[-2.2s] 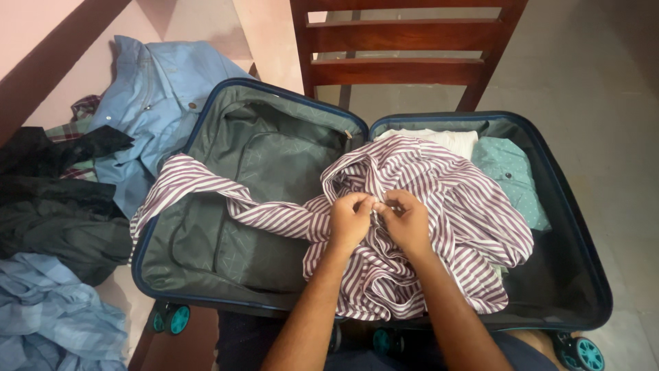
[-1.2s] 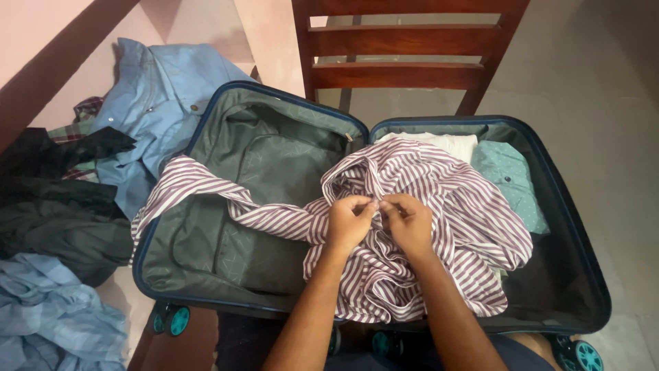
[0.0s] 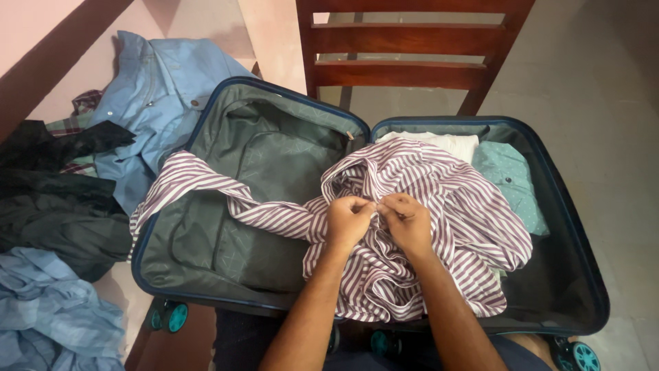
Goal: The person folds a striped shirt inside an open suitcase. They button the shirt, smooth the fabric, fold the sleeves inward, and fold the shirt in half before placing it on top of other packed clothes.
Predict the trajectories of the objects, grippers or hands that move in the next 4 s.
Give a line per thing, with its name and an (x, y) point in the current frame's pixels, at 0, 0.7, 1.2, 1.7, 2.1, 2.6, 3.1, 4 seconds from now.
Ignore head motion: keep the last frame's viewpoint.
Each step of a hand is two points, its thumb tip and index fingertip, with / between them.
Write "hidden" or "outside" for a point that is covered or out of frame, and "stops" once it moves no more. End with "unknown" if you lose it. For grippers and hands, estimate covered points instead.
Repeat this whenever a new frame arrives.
left hand: (372, 204)/(371, 206) (377, 205)/(387, 190) (385, 216)/(383, 203) (382, 208)/(381, 198) (380, 211)/(380, 202) (377, 208)/(377, 198) (370, 201)/(375, 194) (374, 204)/(371, 185)
right hand: (381, 206)/(379, 201) (388, 205)/(388, 197) (394, 208)/(392, 207) (394, 204)/(388, 200) (383, 209)/(387, 200) (386, 209)/(386, 203) (382, 210)/(386, 208) (389, 200)/(392, 197)

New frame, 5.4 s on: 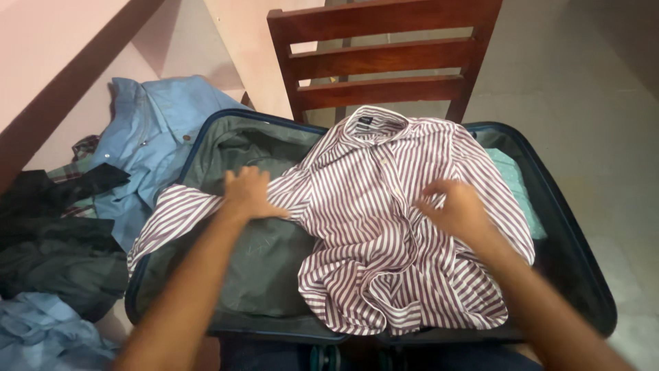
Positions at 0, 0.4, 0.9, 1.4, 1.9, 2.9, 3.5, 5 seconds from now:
left hand: (288, 218)/(264, 179) (199, 206)/(202, 192) (287, 139)/(307, 144) (349, 204)/(303, 189) (354, 225)/(347, 219) (353, 222)/(345, 215) (316, 208)/(327, 211) (361, 221)/(355, 222)
right hand: (420, 208)/(428, 198) (384, 231)/(392, 228) (384, 226)/(380, 227) (383, 202)/(388, 194) (368, 227)/(378, 199) (360, 229)/(357, 223) (359, 231)/(359, 226) (371, 217)/(368, 214)

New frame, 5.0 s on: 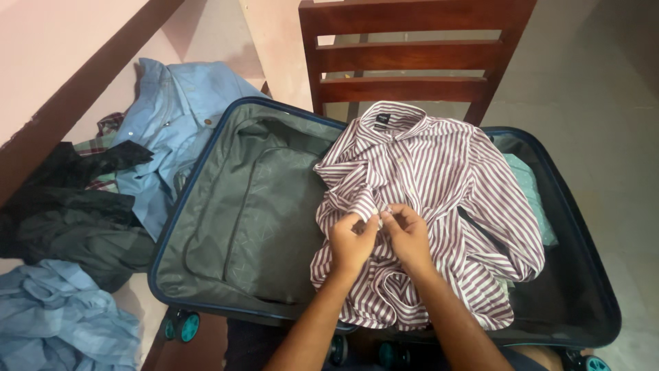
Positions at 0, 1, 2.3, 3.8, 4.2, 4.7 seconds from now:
left hand: (375, 216)/(369, 217) (369, 214)/(363, 211) (371, 222)/(366, 209) (375, 231)/(377, 219) (332, 206)/(333, 193) (334, 217)/(341, 210)
right hand: (385, 214)/(382, 211) (379, 217)/(381, 211) (375, 221)/(382, 213) (380, 228)/(380, 224) (367, 236)/(373, 236) (360, 245)/(370, 212)

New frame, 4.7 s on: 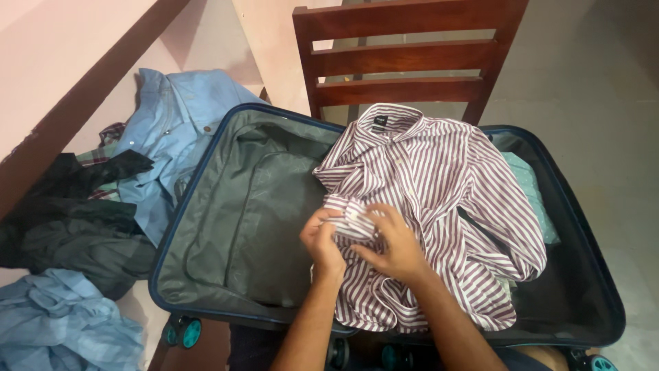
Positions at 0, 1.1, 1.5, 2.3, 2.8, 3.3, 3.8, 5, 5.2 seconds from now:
maroon and white striped shirt: (414, 216) (405, 219) (405, 220) (391, 215) stops
left hand: (333, 221)/(340, 214) (392, 233)/(389, 230) (430, 276)/(415, 231) (349, 217)/(355, 207) (363, 235)/(378, 214) (406, 238)/(394, 222) (379, 223)/(378, 218) (395, 229)/(391, 228) (394, 229)/(395, 228)
right hand: (359, 248)/(368, 215) (501, 244)/(529, 245) (469, 226)/(468, 206) (400, 251)/(425, 211) (392, 272)/(393, 232) (421, 231)/(431, 218) (427, 224)/(437, 215) (412, 230)/(412, 223) (406, 232)/(403, 220)

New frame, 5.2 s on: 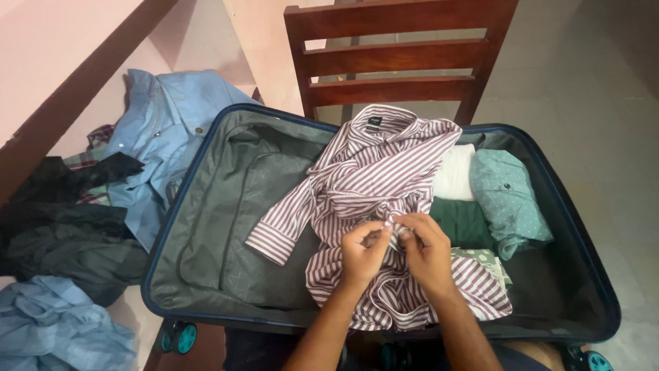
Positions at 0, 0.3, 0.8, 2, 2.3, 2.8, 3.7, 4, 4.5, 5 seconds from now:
left hand: (390, 228)/(391, 228) (385, 225)/(384, 222) (391, 230)/(387, 225) (391, 238)/(393, 234) (390, 237)/(395, 234) (399, 240)/(396, 229) (401, 248)/(404, 238) (371, 245)/(340, 218) (315, 267)/(301, 245) (342, 230)/(319, 206)
right hand: (402, 231)/(399, 219) (406, 227)/(402, 218) (401, 227)/(405, 225) (405, 236)/(398, 233) (405, 236)/(401, 235) (409, 237)/(407, 232) (415, 242)/(416, 240) (519, 235)/(536, 232) (583, 274)/(614, 249) (430, 231)/(487, 187)

